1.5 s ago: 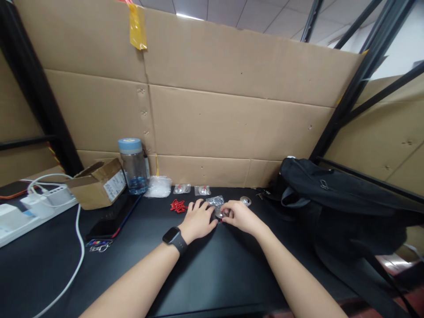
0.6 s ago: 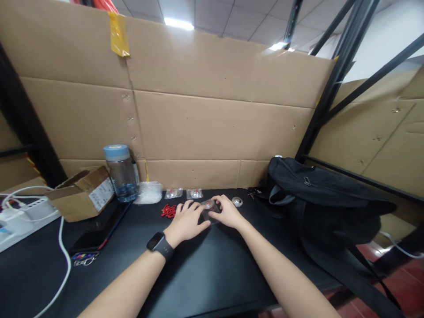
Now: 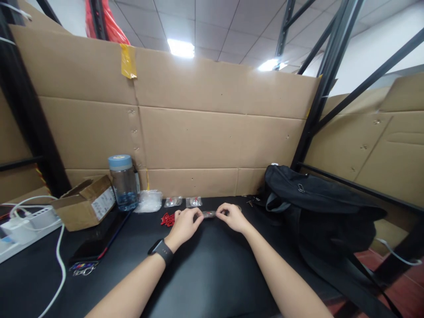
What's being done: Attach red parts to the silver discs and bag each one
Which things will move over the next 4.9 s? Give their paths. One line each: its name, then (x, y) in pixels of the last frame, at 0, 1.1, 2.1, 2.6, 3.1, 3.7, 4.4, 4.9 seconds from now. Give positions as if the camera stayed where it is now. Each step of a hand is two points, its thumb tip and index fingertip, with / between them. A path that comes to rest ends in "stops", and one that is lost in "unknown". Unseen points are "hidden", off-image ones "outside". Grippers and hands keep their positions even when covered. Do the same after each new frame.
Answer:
clear plastic bag: (209, 215) (208, 217) (209, 222) (209, 214) (209, 207) (209, 200) stops
silver disc with red part: (209, 215) (209, 217) (210, 222) (210, 215) (210, 208) (209, 200) stops
clear plastic bag: hidden hidden hidden hidden hidden (147, 199) (203, 219) (197, 216)
left hand: (202, 216)/(202, 219) (201, 218)/(203, 218) (201, 219)/(203, 216) (198, 215)/(198, 219) (142, 213)/(146, 205) (147, 201)/(150, 202) (202, 234)/(208, 226) (176, 221)/(178, 222)

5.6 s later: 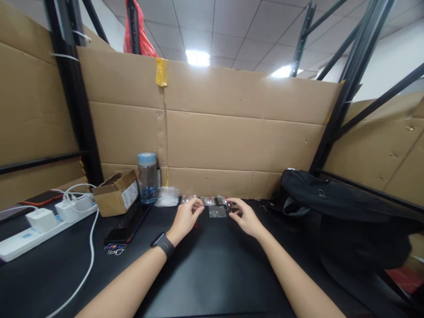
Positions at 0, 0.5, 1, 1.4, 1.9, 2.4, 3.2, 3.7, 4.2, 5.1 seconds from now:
silver disc: (230, 208) (219, 211) (216, 215) (216, 216) (214, 215) (216, 217) (220, 226) (222, 237) stops
small red part: (202, 207) (213, 210) (215, 215) (212, 216) (213, 216) (214, 218) (219, 224) (223, 234) stops
silver disc: hidden (248, 212) (248, 212) (248, 212) (248, 212) (248, 212) (248, 212) (246, 211) (249, 211) (218, 210)
small red part: hidden hidden hidden hidden hidden hidden hidden (197, 224) (203, 222) (213, 214)
left hand: (203, 207)/(203, 207) (211, 213)/(212, 211) (213, 215)/(215, 216) (214, 216)/(214, 214) (214, 216)/(211, 211) (217, 219)/(211, 213) (214, 226)/(218, 221) (196, 224)/(198, 225) (202, 221)/(201, 222) (212, 215)/(212, 213)
right hand: (231, 214)/(227, 201) (221, 220)/(219, 205) (218, 226)/(216, 207) (217, 226)/(215, 209) (216, 226)/(216, 213) (219, 219)/(216, 219) (224, 225)/(222, 226) (242, 216)/(238, 211) (249, 216)/(245, 206) (222, 219)/(221, 198)

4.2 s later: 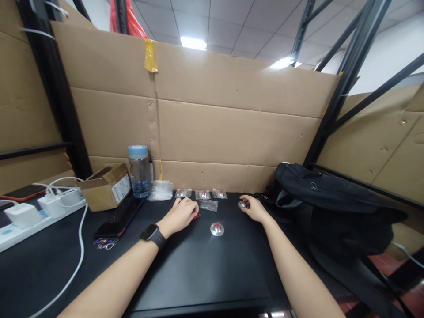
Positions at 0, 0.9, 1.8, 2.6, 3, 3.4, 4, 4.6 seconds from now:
silver disc: (217, 230) (217, 230) (217, 230) (217, 230) (217, 230) (215, 227) (213, 210) (211, 212)
small red part: (218, 225) (218, 225) (218, 225) (218, 225) (218, 225) (217, 223) (216, 211) (213, 212)
silver disc: (243, 204) (212, 203) (208, 206) (209, 212) (209, 221) (204, 222) (206, 209) (208, 212)
small red part: (197, 215) (208, 207) (207, 207) (208, 213) (211, 218) (203, 219) (203, 210) (206, 212)
left hand: (197, 214)/(196, 215) (206, 208)/(207, 206) (207, 209)/(208, 210) (204, 207)/(209, 204) (212, 220)/(210, 223) (204, 218)/(204, 223) (204, 208)/(204, 210) (207, 211)/(207, 213)
right hand: (244, 208)/(240, 199) (216, 212)/(216, 192) (210, 218)/(211, 199) (212, 212)/(214, 216) (213, 216)/(213, 219) (218, 224)/(216, 225) (215, 212)/(216, 213) (212, 215)/(214, 215)

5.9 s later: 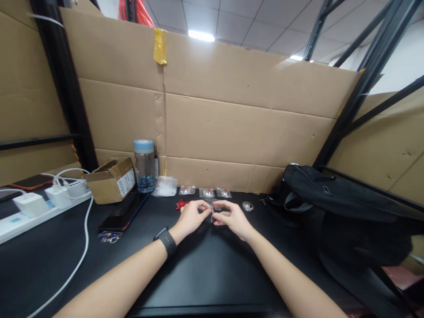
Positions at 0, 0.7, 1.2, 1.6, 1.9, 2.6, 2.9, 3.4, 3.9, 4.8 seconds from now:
clear plastic bag: (211, 202) (211, 202) (214, 203) (215, 204) (211, 204) (215, 209) (218, 213) (217, 211) (217, 211) (219, 214)
silver disc: (213, 215) (213, 222) (211, 224) (207, 226) (207, 227) (230, 208) (233, 218) (227, 217) (222, 218) (221, 209)
small red part: (216, 217) (217, 225) (215, 224) (213, 224) (212, 226) (235, 209) (237, 216) (228, 215) (224, 216) (222, 212)
silver disc: (211, 215) (211, 222) (210, 224) (206, 226) (206, 227) (229, 208) (232, 219) hidden hidden hidden
left hand: (211, 211)/(211, 211) (209, 219)/(211, 220) (202, 207)/(208, 198) (200, 212)/(211, 213) (199, 211)/(206, 214) (202, 219)/(215, 220) (215, 230)/(224, 226) (216, 235)/(224, 228) (216, 236)/(225, 229) (212, 231)/(220, 229)
right hand: (215, 216)/(213, 205) (215, 221)/(212, 219) (212, 232)/(211, 221) (210, 232)/(205, 219) (209, 238)/(205, 220) (232, 216)/(227, 208) (236, 224)/(233, 221) (226, 223)/(227, 216) (224, 220)/(226, 214) (221, 212)/(225, 207)

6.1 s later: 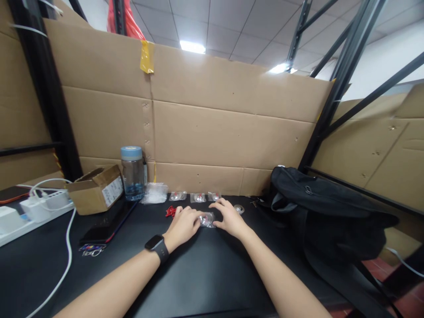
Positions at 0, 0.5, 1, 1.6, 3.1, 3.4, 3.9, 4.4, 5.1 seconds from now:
clear plastic bag: (207, 220) (205, 217) (186, 200) stops
silver disc: (207, 220) (205, 217) (187, 200) stops
silver disc: (238, 209) (238, 209) (238, 209) (238, 209) (211, 209) (207, 207) (204, 211) (205, 211) (209, 228)
small red part: hidden hidden hidden (183, 218) hidden (201, 210) (202, 211) (202, 213) (211, 224)
left hand: (201, 218)/(206, 217) (200, 217)/(202, 216) (182, 201)/(181, 196) (182, 219)/(183, 219) (200, 213)/(201, 214) (201, 208)/(202, 210) (200, 211)/(202, 212) (201, 211)/(202, 213) (175, 213)/(177, 213)
right hand: (216, 223)/(210, 210) (210, 215)/(206, 216) (219, 209)/(216, 208) (238, 212)/(234, 206) (212, 216)/(210, 205) (208, 215)/(209, 201) (203, 221)/(206, 206) (204, 216)/(205, 216) (214, 222)/(215, 227)

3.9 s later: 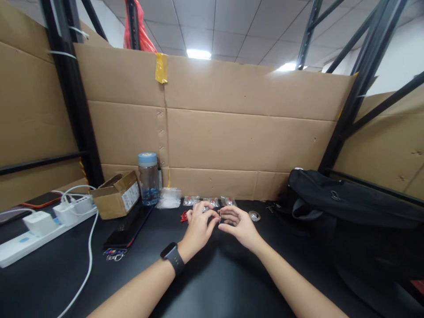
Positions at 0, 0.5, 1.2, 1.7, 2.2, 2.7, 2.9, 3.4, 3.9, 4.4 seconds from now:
silver disc: (220, 218) (221, 218) (225, 236) stops
small red part: (217, 218) (218, 220) (228, 232) (225, 235) stops
silver disc: (254, 216) (254, 216) (254, 216) (253, 216) (253, 216) (246, 208) (228, 211) (218, 218) stops
small red part: hidden hidden hidden (196, 224) (201, 216) (205, 217) (212, 217) (216, 219) stops
left hand: (216, 218)/(217, 219) (216, 218)/(217, 220) (190, 219)/(192, 219) (194, 224)/(195, 224) (199, 216)/(200, 219) (203, 215)/(203, 219) (210, 215)/(211, 217) (216, 217)/(216, 219) stops
right hand: (219, 229)/(221, 213) (220, 223)/(220, 224) (230, 230)/(231, 235) (254, 221)/(248, 211) (254, 220)/(249, 211) (245, 214)/(243, 205) (228, 219)/(229, 206) (218, 229)/(221, 211) (218, 229)/(221, 212) (221, 221)/(221, 219)

